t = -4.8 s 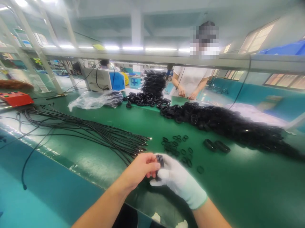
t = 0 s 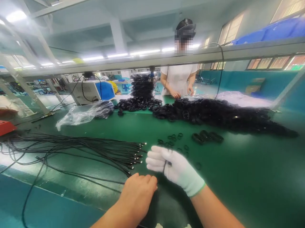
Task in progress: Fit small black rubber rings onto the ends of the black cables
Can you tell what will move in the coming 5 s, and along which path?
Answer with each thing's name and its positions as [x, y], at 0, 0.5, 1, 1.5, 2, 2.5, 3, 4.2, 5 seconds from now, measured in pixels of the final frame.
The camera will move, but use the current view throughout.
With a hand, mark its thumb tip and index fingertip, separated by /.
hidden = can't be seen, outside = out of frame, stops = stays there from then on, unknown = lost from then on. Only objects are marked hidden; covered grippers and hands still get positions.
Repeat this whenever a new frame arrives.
black cable with metal plugs: [160, 177] [160, 181] [168, 167] [158, 181] [163, 168] [153, 193] [155, 177] [151, 198] [151, 187]
left hand: [152, 182]/[151, 189] [157, 165]/[154, 166] [142, 170]/[143, 173] [154, 178]/[149, 177] [142, 167]/[145, 170] [148, 189]/[144, 187] unknown
right hand: [162, 151]/[156, 150] [158, 179]/[140, 180] [169, 151]/[157, 145] [152, 171]/[144, 172] [164, 156]/[154, 151] [148, 186]/[141, 190] [156, 164]/[148, 160] [144, 191]/[138, 194] [146, 187]/[138, 194]

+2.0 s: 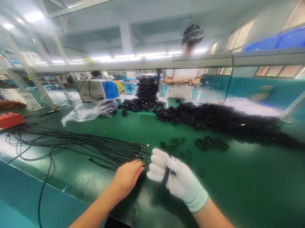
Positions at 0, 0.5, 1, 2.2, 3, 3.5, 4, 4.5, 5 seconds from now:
black cable with metal plugs: [166, 172] [155, 197] [159, 181] [152, 202] [153, 190] [152, 195] [156, 200] [156, 194] [152, 181]
left hand: [144, 169]/[147, 172] [150, 192]/[146, 189] unknown
right hand: [168, 160]/[158, 154] [151, 190]/[143, 193] [159, 168]/[151, 162] [146, 194]/[139, 197] [148, 191]/[139, 196] [146, 217]/[136, 227] [151, 222]/outside [158, 176]/[148, 202] [144, 203]/[136, 173]

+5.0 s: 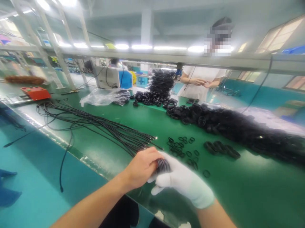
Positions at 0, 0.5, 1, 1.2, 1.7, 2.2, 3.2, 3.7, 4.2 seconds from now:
black cable with metal plugs: [163, 167] [162, 171] [161, 170] [161, 169] [162, 171] [159, 172] [161, 176] [202, 154] [185, 156]
left hand: [157, 160]/[167, 164] [156, 160]/[159, 162] [153, 160]/[157, 160] [153, 161]/[157, 157] [159, 163]/[160, 161] [154, 161]/[159, 163] [153, 168]/[158, 169] [165, 160]/[166, 162] [171, 155]/[169, 159]
right hand: [155, 183]/[149, 158] [157, 170]/[150, 165] [155, 170]/[149, 165] [155, 169]/[151, 165] [154, 172]/[151, 171] [152, 173]/[148, 168] [154, 180]/[149, 177] [199, 145]/[194, 144] [176, 153]/[176, 149]

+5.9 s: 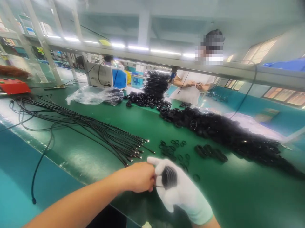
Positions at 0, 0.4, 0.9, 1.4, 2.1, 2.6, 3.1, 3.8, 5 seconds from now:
black cable with metal plugs: [169, 177] [168, 169] [158, 166] [156, 170] [153, 171] [154, 166] [156, 173] [151, 173] [195, 129]
small black rubber ring: [159, 186] [167, 169] hidden hidden hidden hidden [155, 170] hidden hidden
left hand: [151, 179]/[152, 186] [159, 160]/[165, 149] [159, 163]/[162, 157] [157, 171]/[152, 172] [146, 165]/[154, 164] [149, 158]/[157, 161] [150, 164]/[159, 153] [146, 164]/[152, 157] [140, 160]/[143, 160]
right hand: [161, 198]/[159, 172] [161, 183]/[155, 160] [162, 162]/[151, 158] [154, 176]/[149, 160] [151, 181]/[147, 163] [150, 174]/[147, 161] [160, 171]/[147, 168] [154, 173]/[144, 166] [197, 132]/[200, 130]

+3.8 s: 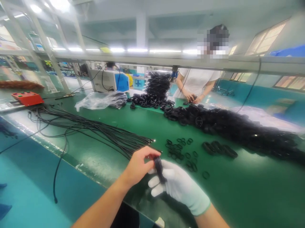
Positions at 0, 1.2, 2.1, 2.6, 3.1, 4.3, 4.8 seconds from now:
black cable with metal plugs: [160, 170] [200, 127] hidden hidden [198, 136] stops
black cable with metal plugs: hidden hidden [109, 151] [129, 163] [161, 166] [171, 176] [172, 176]
left hand: [154, 162]/[159, 155] [148, 159]/[150, 159] [107, 153]/[109, 149] [124, 160]/[127, 162] [158, 155]/[160, 160] [165, 159]/[165, 163] [166, 179]/[159, 180]
right hand: [163, 171]/[153, 165] [203, 129]/[205, 127] [138, 178]/[140, 164] [153, 167]/[147, 160] [160, 179]/[145, 191] [170, 172]/[153, 170] [170, 165]/[159, 162]

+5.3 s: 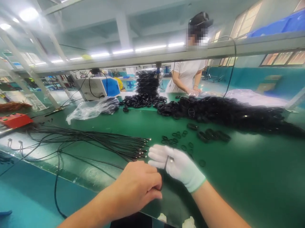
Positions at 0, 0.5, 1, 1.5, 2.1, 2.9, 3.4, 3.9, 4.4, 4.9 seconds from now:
black cable with metal plugs: [165, 168] [165, 172] [162, 169] [159, 173] [152, 190] [163, 164] [150, 183] [155, 191] [155, 181] [153, 187]
left hand: [160, 192]/[155, 193] [150, 155]/[151, 160] [155, 179]/[152, 183] unknown
right hand: [164, 146]/[156, 147] [166, 165]/[154, 160] [156, 161]/[150, 155] [159, 166]/[152, 161] [149, 185]/[140, 186] [162, 151]/[156, 144] [146, 174]/[139, 173] [151, 186]/[142, 189] [151, 180]/[143, 188] [151, 202]/[143, 216]

